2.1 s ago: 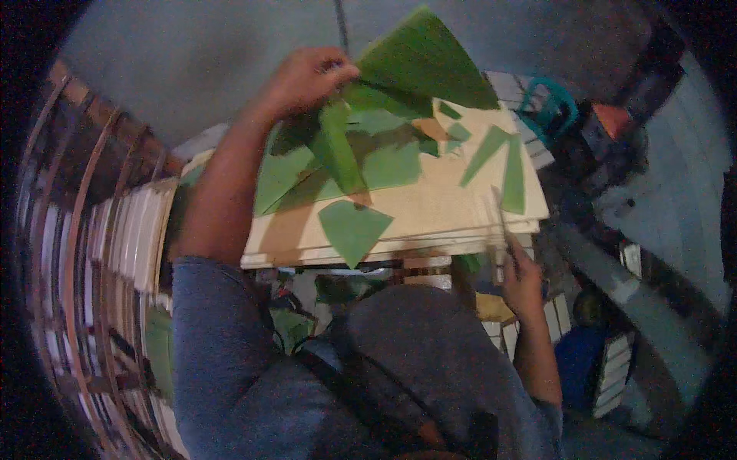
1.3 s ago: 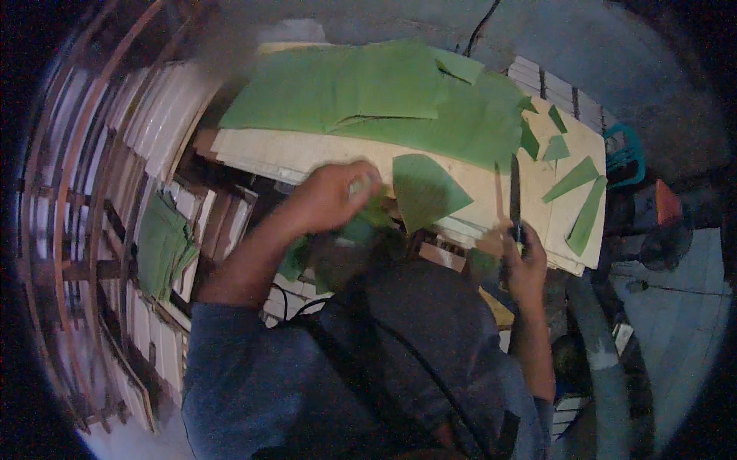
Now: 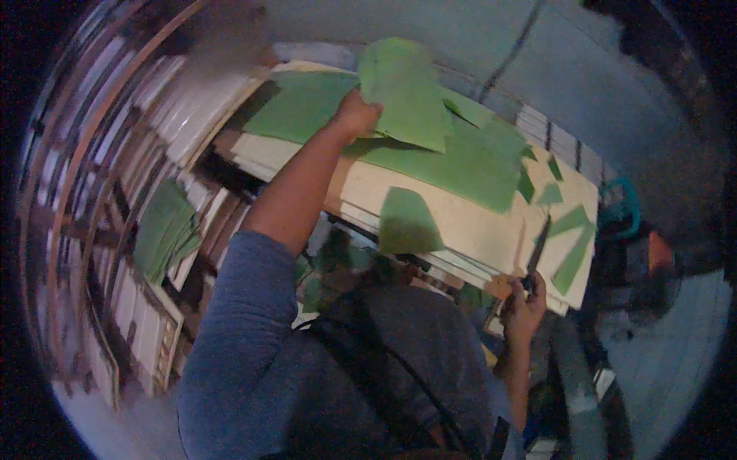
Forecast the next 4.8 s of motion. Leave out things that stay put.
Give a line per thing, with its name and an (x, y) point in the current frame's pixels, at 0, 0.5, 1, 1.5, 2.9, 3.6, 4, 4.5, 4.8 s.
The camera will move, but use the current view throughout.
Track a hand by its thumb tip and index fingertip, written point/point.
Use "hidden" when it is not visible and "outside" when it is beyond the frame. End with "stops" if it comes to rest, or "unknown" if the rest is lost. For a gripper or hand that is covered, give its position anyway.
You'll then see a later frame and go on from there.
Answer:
knife: (538, 247) (565, 219) (494, 173) (551, 263) (516, 286) (572, 246) (581, 219) (603, 275) (545, 212)
stack of cut banana leaf sheets: (403, 92) (165, 170) (162, 219) stops
long banana leaf: (415, 159) (415, 159) (415, 159) (418, 131) (463, 166) (480, 185) (509, 196) (491, 188) (475, 174)
left hand: (383, 107)/(379, 96) (149, 228)/(146, 221) (250, 166)/(247, 153) (429, 195)/(434, 182) (494, 233)/(511, 213) (510, 242)/(514, 237) (532, 226)/(536, 216) (480, 236)/(492, 230) (493, 220)/(506, 203)
right hand: (518, 286)/(528, 274) (548, 249)/(554, 242) (483, 206)/(489, 200) (525, 288)/(537, 280) (485, 323)/(520, 303) (547, 258)/(555, 259) (556, 235)/(558, 233) (585, 281)/(594, 284) (526, 248)/(537, 235)

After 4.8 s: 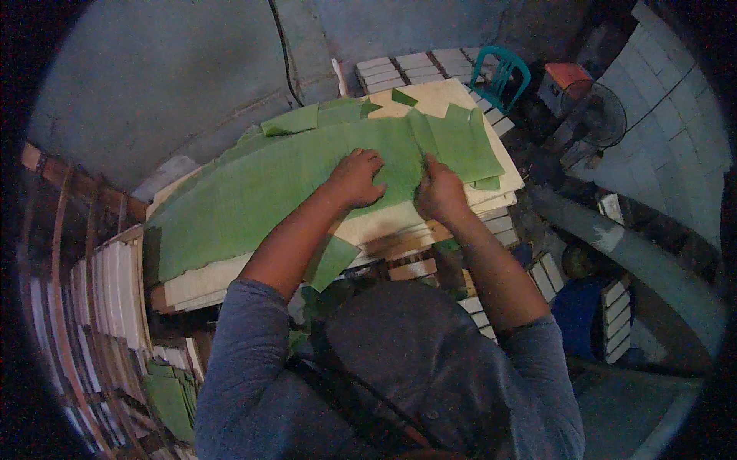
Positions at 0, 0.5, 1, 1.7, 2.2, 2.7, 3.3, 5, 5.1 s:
knife: (417, 140) (403, 146) (429, 213) (439, 103) (510, 134) (421, 132) (392, 138) (506, 126) (506, 127)
long banana leaf: (305, 184) (299, 185) (299, 183) (294, 190) (340, 160) (312, 167) (294, 180) (366, 152) (366, 153)
left hand: (381, 186)/(380, 164) (381, 186)/(379, 167) (388, 205)/(388, 187) (374, 195)/(375, 180) (364, 195)/(370, 188) (374, 198)/(374, 172) (374, 195)/(374, 162) (361, 194)/(368, 181) (360, 195)/(367, 183)
right hand: (427, 183)/(428, 164) (410, 183)/(414, 169) (442, 261)/(444, 231) (424, 153)/(442, 135) (496, 162)/(509, 155) (429, 168)/(432, 155) (398, 174)/(407, 159) (488, 149)/(502, 142) (489, 150)/(502, 143)

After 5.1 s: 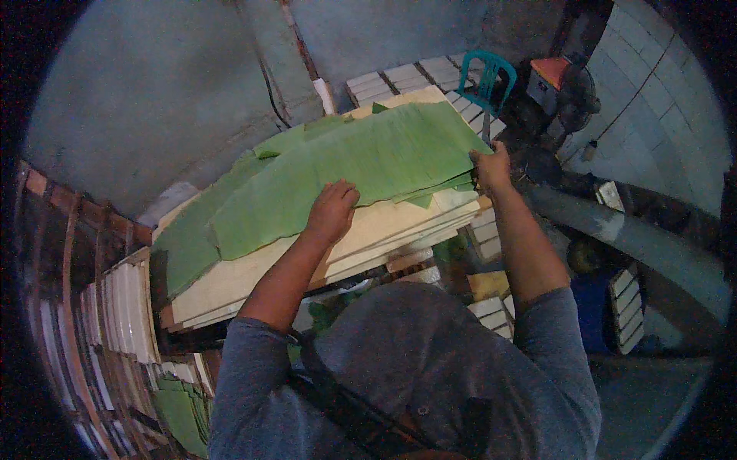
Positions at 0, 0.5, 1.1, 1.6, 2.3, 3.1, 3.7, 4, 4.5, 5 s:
knife: (487, 127) (406, 134) (375, 153) (408, 221) (348, 136) (403, 111) (480, 122) (486, 129) (488, 128) (434, 150)
long banana leaf: (351, 167) (331, 175) (308, 192) (298, 187) (281, 198) (286, 149) (382, 159) (381, 158) (377, 157) (370, 160)
left hand: (349, 207)/(354, 195) (359, 197)/(353, 168) (362, 199)/(355, 167) (369, 212)/(366, 184) (345, 196)/(338, 181) (323, 167)/(313, 149) (384, 208)/(392, 183) (378, 203)/(391, 183) (374, 196)/(387, 177) (375, 198)/(371, 172)
right hand: (473, 152)/(486, 144) (418, 161)/(420, 150) (386, 186)/(391, 178) (418, 256)/(424, 232) (340, 165)/(355, 148) (395, 136)/(400, 137) (470, 146)/(484, 138) (480, 153)/(488, 146) (478, 163)/(485, 153) (433, 183)/(438, 173)

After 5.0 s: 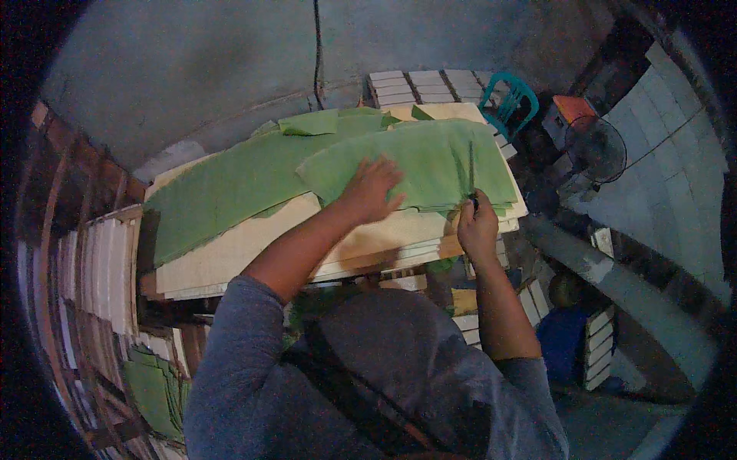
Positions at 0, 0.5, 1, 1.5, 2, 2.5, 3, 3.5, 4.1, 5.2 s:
knife: (471, 170) (403, 146) (402, 149) (427, 233) (463, 190) (485, 152) (519, 173) (507, 167) hidden hidden
long banana leaf: (403, 163) (360, 170) (352, 174) (357, 176) (347, 153) (425, 145) (452, 163) (454, 158) (417, 145) (176, 354)
left hand: (400, 203)/(401, 175) (387, 184)/(386, 162) (382, 178)/(383, 160) (388, 178)/(388, 161) (352, 166)/(353, 162) (450, 186)/(448, 167) (418, 195)/(401, 183) (439, 174)/(432, 175) (316, 194)/(323, 160) (180, 432)/(177, 447)
right hand: (463, 202)/(468, 192) (406, 173)/(411, 168) (406, 178)/(409, 173) (430, 276)/(436, 258) (458, 218)/(458, 209) (467, 171)/(478, 166) (500, 191)/(516, 186) (490, 196)/(512, 181) (520, 197)/(526, 190) (460, 162)/(467, 146)

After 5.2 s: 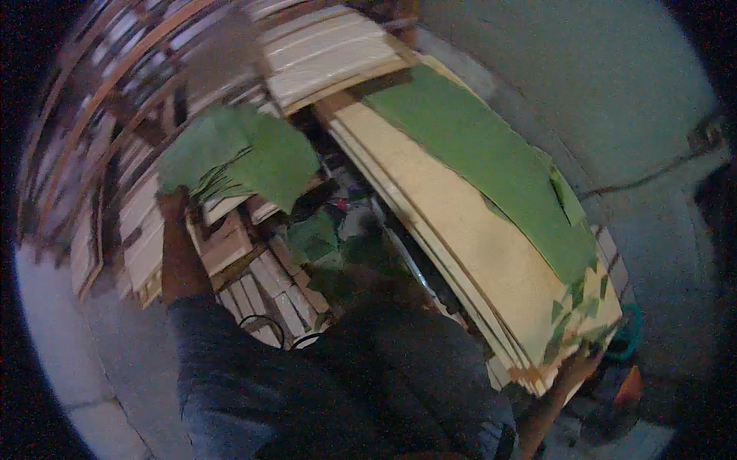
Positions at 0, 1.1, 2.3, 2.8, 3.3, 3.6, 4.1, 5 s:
knife: hidden (600, 261) (600, 275) (593, 278) (607, 371) (586, 383) (608, 378) (585, 352)
long banana leaf: (259, 149) (281, 166) stops
long banana leaf: (489, 155) (488, 161) (491, 162) (489, 160) (523, 204) (531, 224) (558, 250) (517, 230)
left hand: (179, 189)/(161, 192) (479, 219)/(488, 202) (568, 211)/(563, 198) (538, 263)/(558, 254) (445, 179)/(462, 168) (493, 234)/(515, 223) (510, 241)/(534, 236) (552, 339)/(568, 330)
right hand: (587, 341)/(599, 339) (575, 269)/(579, 270) (572, 279)/(577, 282) (577, 270)/(576, 274) (587, 366)/(595, 368) (564, 382)/(570, 383) (592, 376)/(598, 375) (563, 368)/(569, 368)

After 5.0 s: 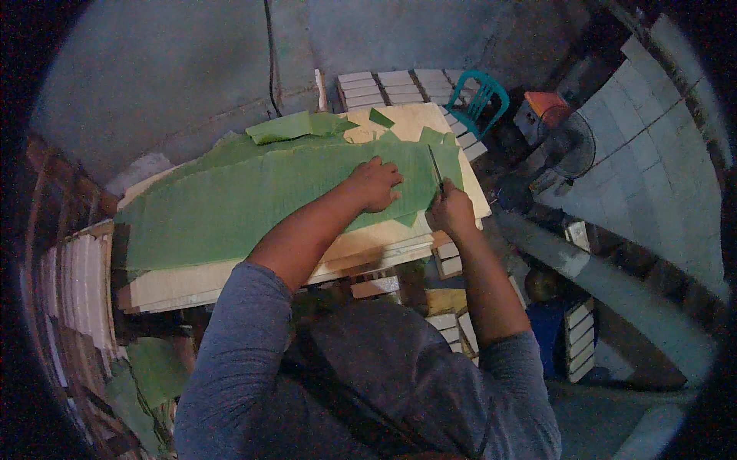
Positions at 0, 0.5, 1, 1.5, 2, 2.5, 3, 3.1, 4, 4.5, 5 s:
knife: (435, 164) (447, 153) (442, 182) (465, 219) (422, 172) (466, 143) (521, 161) (473, 167) (407, 194) (418, 225) (434, 173)
long banana leaf: (288, 190) (288, 194) (291, 194) (295, 191) (282, 144) (292, 192) (308, 181) (309, 179) (280, 187) (275, 184) (234, 179)
left hand: (395, 201)/(400, 178) (412, 192)/(417, 167) (411, 196)/(414, 172) (416, 218)/(415, 200) (273, 127)/(266, 123) (401, 221)/(405, 202) (360, 218)/(363, 209) (363, 208)/(366, 197) (372, 188)/(373, 174) (367, 215)/(371, 197) (257, 146)/(257, 142)
right hand: (439, 196)/(445, 187) (447, 180)/(453, 179) (447, 221)/(454, 206) (471, 255)/(475, 240) (423, 203)/(430, 194) (434, 181)/(452, 170) (497, 175)/(510, 171) (461, 184)/(472, 172) (410, 237)/(416, 215) (425, 258)/(431, 234) (429, 196)/(429, 189)

